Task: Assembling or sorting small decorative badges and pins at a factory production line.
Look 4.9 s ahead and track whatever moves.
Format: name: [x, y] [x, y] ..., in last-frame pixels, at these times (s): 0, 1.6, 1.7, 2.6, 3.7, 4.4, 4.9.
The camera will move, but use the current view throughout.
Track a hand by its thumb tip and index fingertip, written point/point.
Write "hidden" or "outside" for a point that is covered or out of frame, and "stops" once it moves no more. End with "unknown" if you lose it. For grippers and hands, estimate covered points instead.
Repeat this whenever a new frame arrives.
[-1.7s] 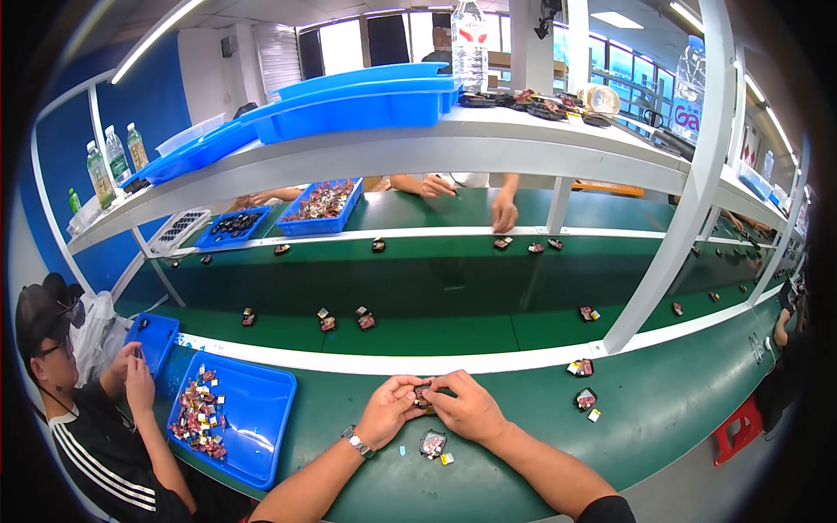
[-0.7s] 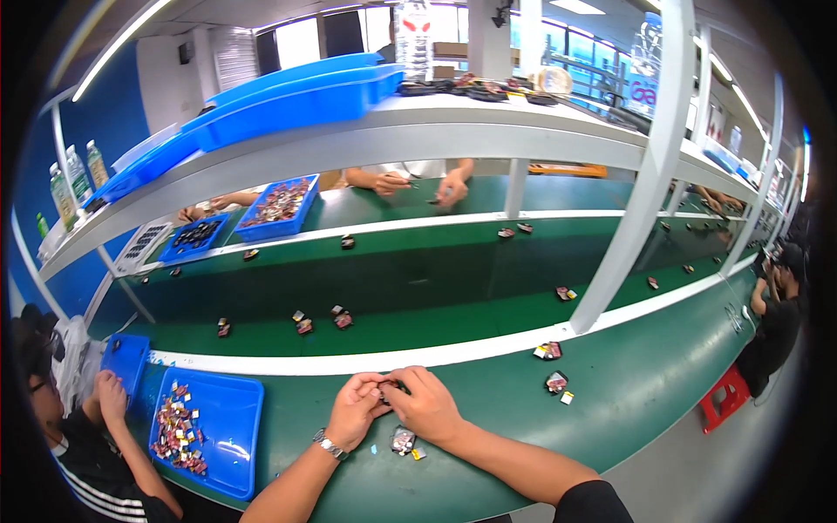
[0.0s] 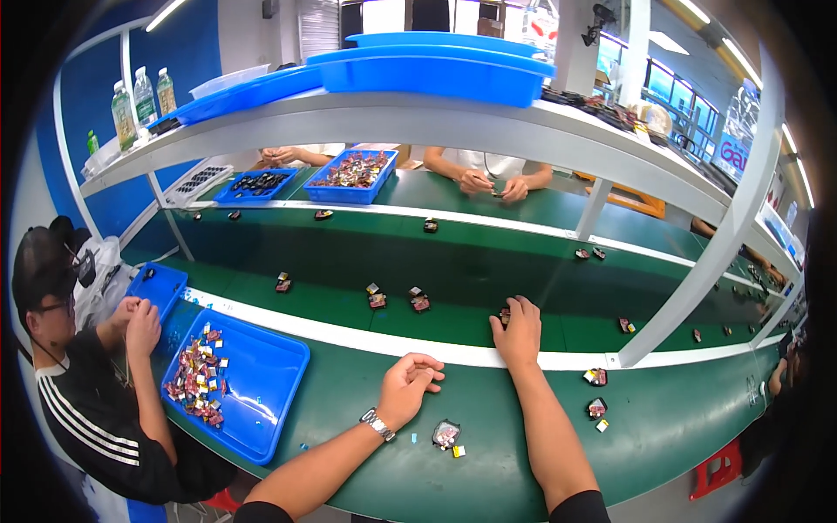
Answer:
black casing with red circuit board and yellow tab: [505, 315] [630, 330] stops
black casing with red circuit board and yellow tab: [420, 302] [454, 394] [454, 394] [461, 397] [463, 393] [465, 391] [459, 389]
left hand: [431, 372]/[436, 365] [436, 384]/[447, 373] [435, 385]/[447, 373] [438, 397]/[450, 380] [436, 388]/[444, 378] stops
right hand: [497, 317]/[511, 300] [456, 406]/[449, 389] [456, 405]/[451, 389] [453, 404]/[451, 396] [446, 400]/[443, 390] stops

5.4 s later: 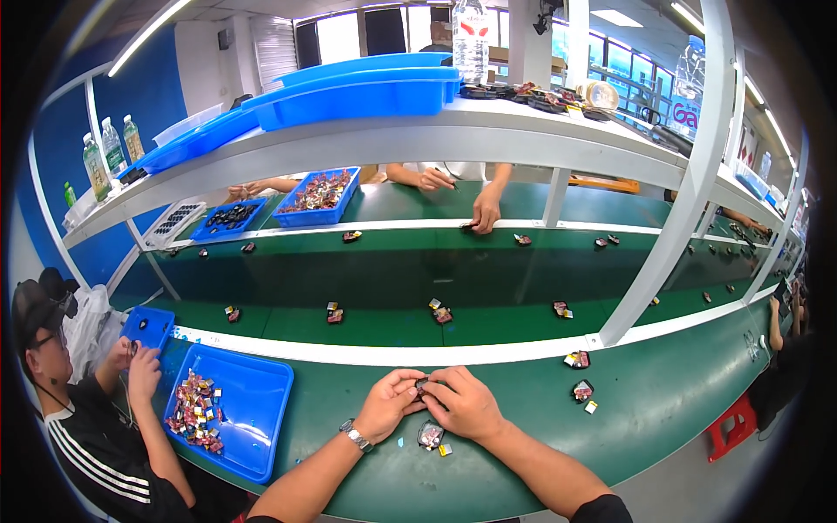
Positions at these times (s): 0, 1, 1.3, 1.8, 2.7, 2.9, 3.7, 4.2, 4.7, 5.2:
left hand: [416, 389]/[422, 376] [416, 392]/[424, 384] [421, 396]/[427, 390] [421, 397]/[425, 392] [418, 395]/[425, 382] stops

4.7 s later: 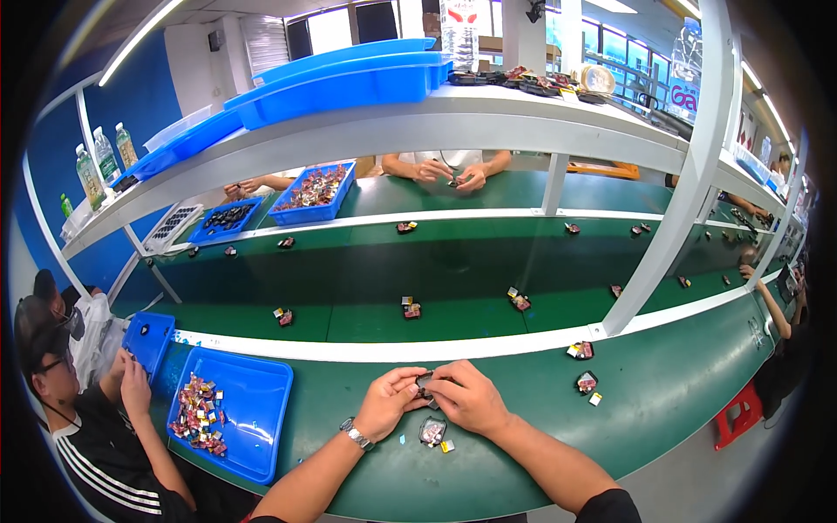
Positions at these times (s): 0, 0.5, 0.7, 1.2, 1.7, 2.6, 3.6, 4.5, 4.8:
black casing with red circuit board and yellow tab: [425, 384] [424, 385] [424, 384] [425, 385] [427, 383] [424, 384] [524, 302] [539, 305] [539, 305]
black casing with red circuit board and yellow tab: [521, 302] [521, 302] [521, 302] [521, 302] [521, 302] [521, 302] [521, 302] [444, 387] [421, 406]
right hand: [436, 396]/[431, 385] [433, 391]/[430, 383] [433, 390]/[432, 382] [431, 390]/[429, 383] [432, 388]/[429, 384] [422, 400]/[421, 380] [511, 307]/[519, 297] [445, 394]/[446, 362] [489, 308]/[513, 288]

